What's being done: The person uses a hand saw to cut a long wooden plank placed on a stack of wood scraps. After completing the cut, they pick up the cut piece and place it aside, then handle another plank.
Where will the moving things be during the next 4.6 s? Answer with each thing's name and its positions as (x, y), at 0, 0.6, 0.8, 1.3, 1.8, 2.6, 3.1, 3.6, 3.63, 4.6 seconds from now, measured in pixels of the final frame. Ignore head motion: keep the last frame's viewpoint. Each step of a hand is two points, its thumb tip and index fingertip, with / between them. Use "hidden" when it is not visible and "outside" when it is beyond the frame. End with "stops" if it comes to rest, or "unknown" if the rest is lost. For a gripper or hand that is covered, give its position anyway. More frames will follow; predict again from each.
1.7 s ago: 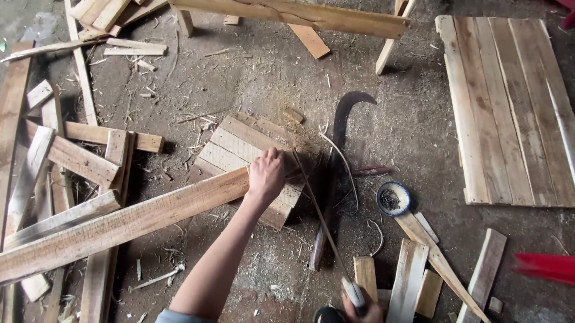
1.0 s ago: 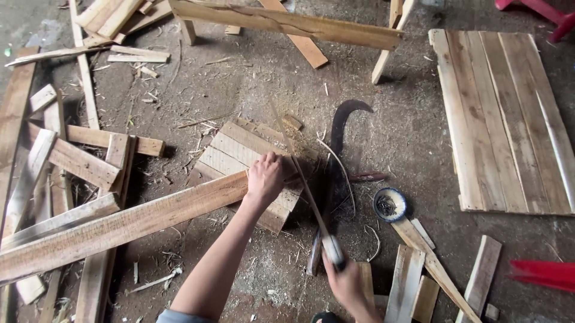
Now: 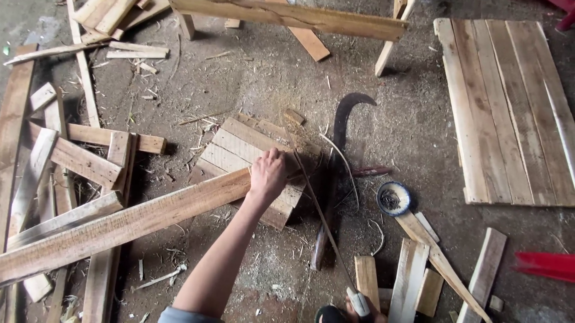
hand saw with black and white handle: (333, 245) (334, 247) (306, 179) (332, 238) (306, 186) (320, 212) (323, 237) (303, 179) (303, 180) (325, 231)
right hand: (342, 294)/(342, 284) (347, 295)/(346, 297) (321, 250)/(322, 249) (337, 282)/(338, 274) (315, 243)/(316, 233) (333, 277)/(333, 275) (336, 303)/(338, 284) (311, 238)/(313, 227) (311, 238)/(313, 229) (337, 299)/(339, 288)

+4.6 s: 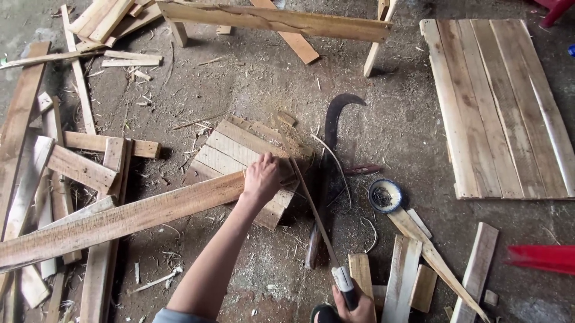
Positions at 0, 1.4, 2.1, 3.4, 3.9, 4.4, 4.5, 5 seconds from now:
hand saw with black and white handle: (321, 227) (326, 243) (316, 229) (314, 215) (308, 203) (312, 213) (302, 187) (344, 218)
right hand: (335, 294)/(336, 283) (338, 305)/(339, 290) (329, 286)/(330, 272) (327, 272)/(326, 260) (321, 257)/(320, 248) (326, 267)/(326, 259) (315, 242)/(315, 230) (350, 268)/(354, 251)

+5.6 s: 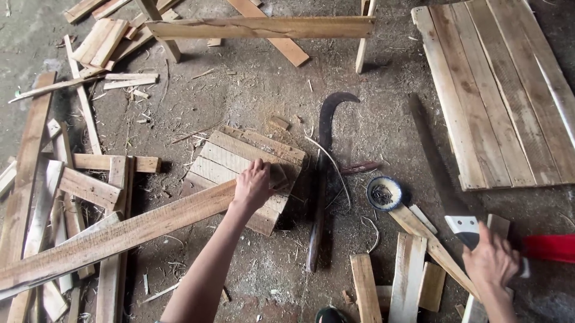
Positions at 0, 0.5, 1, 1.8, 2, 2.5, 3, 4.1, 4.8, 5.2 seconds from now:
long-handled curved billhook: (322, 175) (322, 175) (347, 178) (306, 206) (301, 212) (302, 210) (302, 210) (309, 212) (313, 215) (317, 219)
long reddish-brown plank with cracked end: (135, 231) (133, 234) (132, 234) (141, 230) (153, 224) (157, 226) (156, 227) (153, 229) (148, 231) (142, 235)
small rectangular wood block: (276, 174) (276, 174) (273, 173) (268, 174) (265, 172) (261, 170) (262, 169) (250, 174) (273, 240) (288, 270)
left hand: (274, 188)/(266, 167) (272, 192)/(266, 168) (271, 189)/(264, 165) (270, 188)/(263, 162) (270, 189)/(262, 159) (268, 187)/(260, 161) (268, 188)/(263, 163) (249, 193)/(246, 166) (280, 215)/(275, 183) (273, 183)/(267, 162)
right hand: (467, 247)/(482, 221) (307, 222)/(319, 207) (342, 223)/(345, 221) (306, 243)/(308, 232) (302, 244)/(304, 234) (305, 243)/(306, 234) (305, 244)/(308, 234) (309, 242)/(312, 233) (313, 244)/(314, 232) (311, 239)/(315, 235)

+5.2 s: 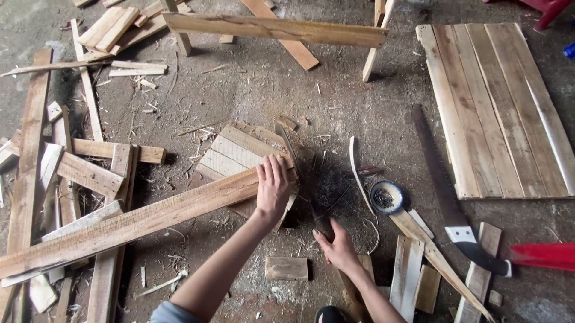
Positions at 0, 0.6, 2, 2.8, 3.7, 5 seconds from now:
long-handled curved billhook: (321, 217) (324, 217) (331, 224) (315, 247) stops
long reddish-brown plank with cracked end: (151, 217) (155, 216) (161, 222) (152, 233) (214, 224) (142, 238)
left hand: (282, 178)/(279, 156) (277, 183)/(278, 160) (283, 192)/(282, 165) (119, 216)/(116, 188) (94, 221)/(101, 233) unknown
right hand: (315, 236)/(319, 233) (320, 239)/(323, 239) (330, 251)/(333, 243) (315, 239)/(314, 213) (334, 238)/(325, 198) (300, 188)/(309, 185)

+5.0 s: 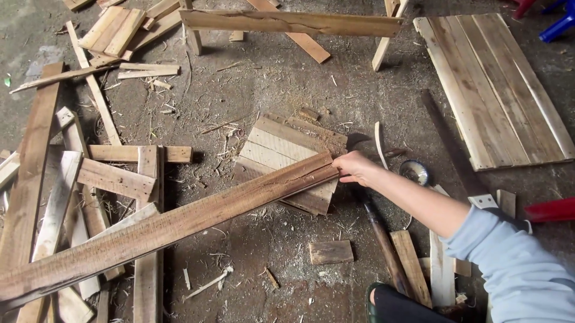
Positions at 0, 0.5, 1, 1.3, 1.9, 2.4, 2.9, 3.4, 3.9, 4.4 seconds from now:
long reddish-brown plank with cracked end: (175, 226) (178, 220) (177, 222) (185, 217) (188, 222) (197, 216) (200, 215) (203, 214) (199, 214) (197, 212)
right hand: (332, 165)/(335, 163) (332, 166)/(339, 166) (333, 167)/(333, 167) (336, 162)/(336, 161) (339, 158)/(339, 156) stops

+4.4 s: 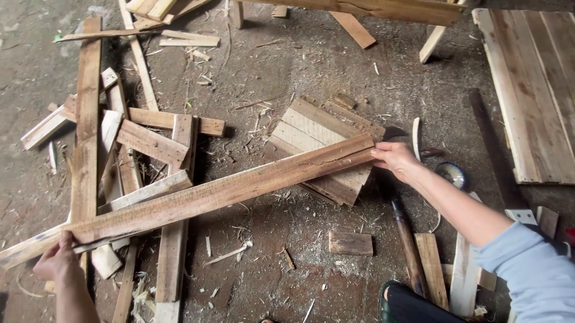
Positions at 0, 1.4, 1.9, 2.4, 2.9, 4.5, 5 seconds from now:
long reddish-brown plank with cracked end: (225, 191) hidden (242, 254) (255, 285) (203, 304) stops
pale whitish plank: hidden (244, 188) (244, 188) (244, 188) (233, 181) (289, 265) (433, 284)
long knotty brown plank: (86, 133) (86, 133) (86, 133) (86, 133) (86, 133) hidden (258, 163)
right hand: (374, 154)/(375, 146) (364, 157)/(351, 116) (372, 203)/(347, 179) (346, 200)/(334, 179) (302, 181)/(289, 148) (344, 228)/(314, 215) (467, 271)/(447, 244)

